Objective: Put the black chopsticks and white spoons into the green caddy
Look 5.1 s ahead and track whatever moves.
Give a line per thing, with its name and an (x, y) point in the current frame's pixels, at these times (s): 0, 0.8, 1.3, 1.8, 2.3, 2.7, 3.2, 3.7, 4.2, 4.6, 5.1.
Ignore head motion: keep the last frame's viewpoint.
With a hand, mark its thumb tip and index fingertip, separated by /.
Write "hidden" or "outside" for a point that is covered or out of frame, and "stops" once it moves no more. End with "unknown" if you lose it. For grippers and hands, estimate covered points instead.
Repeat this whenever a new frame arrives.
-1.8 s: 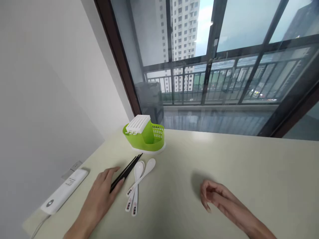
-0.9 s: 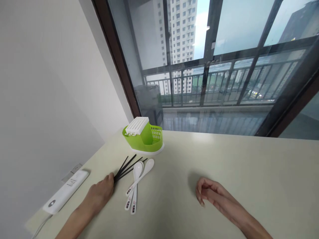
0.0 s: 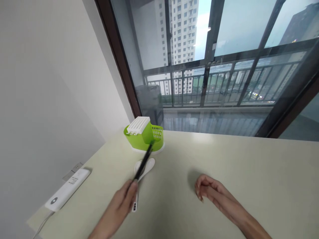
bunch of black chopsticks: (142, 167) (193, 192) (185, 188) (185, 197) (186, 202) stops
bunch of white spoons: (143, 175) (143, 175) (143, 175) (143, 175) (139, 174) (139, 171) (175, 170) (198, 169) (198, 168) (197, 170) (206, 171)
left hand: (137, 183)/(136, 197) (182, 206)/(182, 209) (170, 206)/(173, 201) (175, 200)/(167, 191) (136, 179)/(130, 182) (135, 177)/(132, 181) (167, 177)/(166, 183) (186, 175)/(183, 181) (185, 174)/(180, 178) (187, 171)/(185, 179) (198, 177)/(197, 184)
right hand: (199, 185)/(199, 190) (203, 171)/(194, 166) (200, 172)/(198, 165) (201, 173)/(200, 166) (205, 172)/(205, 167) (204, 172)/(204, 167) (205, 172)/(199, 162) (212, 167)/(206, 171) (216, 166)/(207, 167) (216, 164)/(207, 171) (210, 171)/(209, 184)

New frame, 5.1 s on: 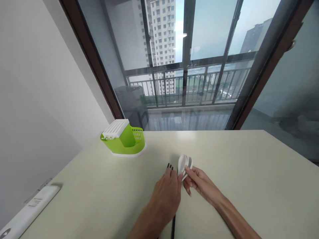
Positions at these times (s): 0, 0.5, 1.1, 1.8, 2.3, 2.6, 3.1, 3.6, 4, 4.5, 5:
green utensil caddy: (124, 139) (124, 139) (124, 139) (124, 139) (124, 139) (124, 139) (127, 138) (132, 138) (168, 137) (188, 143) (188, 144)
bunch of white spoons: (183, 169) (196, 170) (199, 179) (195, 179) (195, 187) (196, 202) (200, 208) stops
left hand: (179, 176)/(179, 182) (187, 185)/(191, 183) (193, 200)/(198, 194) (196, 192)/(196, 190) (197, 195)/(192, 196) (195, 204)/(190, 204) (121, 123)/(120, 118) (121, 125)/(124, 125) (165, 129)/(168, 126) (184, 138)/(190, 127) (158, 161)/(157, 158)
right hand: (188, 169)/(189, 180) (195, 170)/(198, 185) (196, 178)/(197, 188) (195, 177)/(194, 173) (200, 183)/(196, 172) (205, 186)/(199, 175) (211, 183)/(206, 181) (210, 185)/(204, 181) (211, 183)/(205, 181) (210, 182)/(205, 180) (212, 184)/(208, 181)

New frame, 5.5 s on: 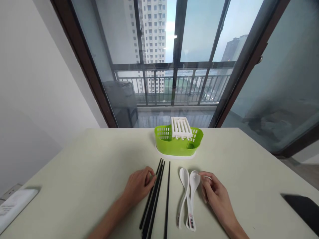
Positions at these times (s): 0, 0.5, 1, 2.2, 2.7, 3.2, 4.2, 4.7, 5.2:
pair of black chopsticks: hidden (151, 196) (151, 197) (132, 178) (136, 174) (139, 173) (152, 162) (148, 165) (154, 168)
left hand: (154, 177)/(152, 178) (157, 183)/(151, 187) (155, 183)/(151, 186) (135, 174)/(133, 178) (136, 174)/(134, 179) (137, 175)/(135, 178) (147, 168)/(148, 166) (148, 169)/(149, 166) (156, 173)/(157, 171)
right hand: (202, 177)/(199, 177) (204, 178)/(201, 176) (204, 178)/(201, 177) (205, 179)/(204, 178) (206, 180)/(204, 177) (206, 179)/(203, 176) (194, 169)/(192, 163) (153, 162)/(149, 147) (150, 157)/(151, 159)

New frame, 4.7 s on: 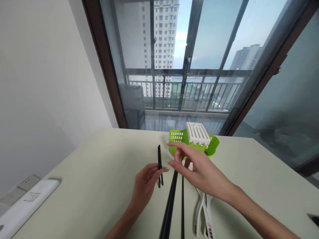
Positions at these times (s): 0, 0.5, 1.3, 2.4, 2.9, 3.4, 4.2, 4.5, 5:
pair of black chopsticks: (160, 166) (168, 169) (196, 113) (185, 129) (183, 126) stops
pair of black chopsticks: hidden hidden hidden hidden (172, 203) (161, 201) (150, 167) (158, 172) (167, 170)
left hand: (160, 170)/(161, 167) (168, 174)/(169, 173) (158, 167)/(160, 171) (164, 173)/(165, 180) (175, 200)/(168, 194) (164, 191)/(160, 189) (149, 168)/(150, 168) (160, 176)/(159, 192) (168, 182)/(168, 193)
right hand: (170, 162)/(166, 148) (168, 157)/(168, 160) (206, 95)/(212, 101) (189, 112)/(191, 109) (176, 147)/(173, 152) (181, 153)/(178, 156) (174, 157)/(172, 155) (159, 174)/(160, 180) (169, 164)/(163, 171)

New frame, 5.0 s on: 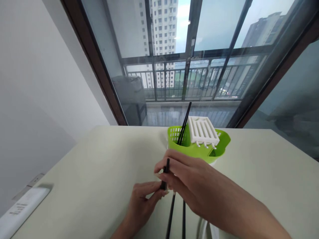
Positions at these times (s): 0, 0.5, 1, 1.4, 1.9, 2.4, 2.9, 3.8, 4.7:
bunch of black chopsticks: (177, 214) (177, 214) (177, 214) (177, 214) (177, 214) (177, 214) (177, 214) (145, 180) (160, 180)
pair of black chopsticks: (165, 175) (165, 173) (168, 170) (188, 137) (184, 123) stops
left hand: (167, 188)/(168, 198) (169, 188)/(171, 194) (168, 185)/(173, 185) (162, 178)/(161, 169) (162, 172)/(164, 172) (164, 173)/(166, 176) (179, 204)/(169, 194) (151, 174)/(150, 175) (154, 181)/(155, 184)
right hand: (165, 173)/(158, 181) (165, 172)/(166, 182) (170, 163)/(167, 166) (208, 121)/(206, 126) (188, 104)/(189, 108) (190, 103)/(191, 98) (184, 138)/(184, 142) (192, 145)/(191, 149) (156, 184)/(153, 179)

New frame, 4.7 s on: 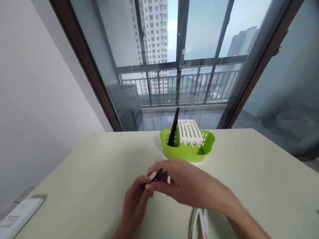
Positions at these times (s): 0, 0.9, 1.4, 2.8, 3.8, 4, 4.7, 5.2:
bunch of black chopsticks: (154, 179) (167, 173) (181, 120) (173, 126) stops
single white spoon: (195, 218) (195, 218) (195, 218) (195, 218) (178, 172) (171, 131) (168, 140) (174, 144)
left hand: (150, 184)/(152, 187) (167, 190)/(170, 191) (157, 175)/(161, 176) (169, 187)/(169, 190) (176, 153)/(167, 157) (165, 127)/(143, 118) (164, 140)/(164, 132) (168, 150)/(169, 141)
right hand: (151, 184)/(148, 181) (166, 159)/(168, 165) (187, 103)/(193, 111) (184, 152)/(186, 158) (199, 153)/(194, 158) (201, 154)/(199, 160) (199, 161)/(197, 167) (198, 156)/(199, 164)

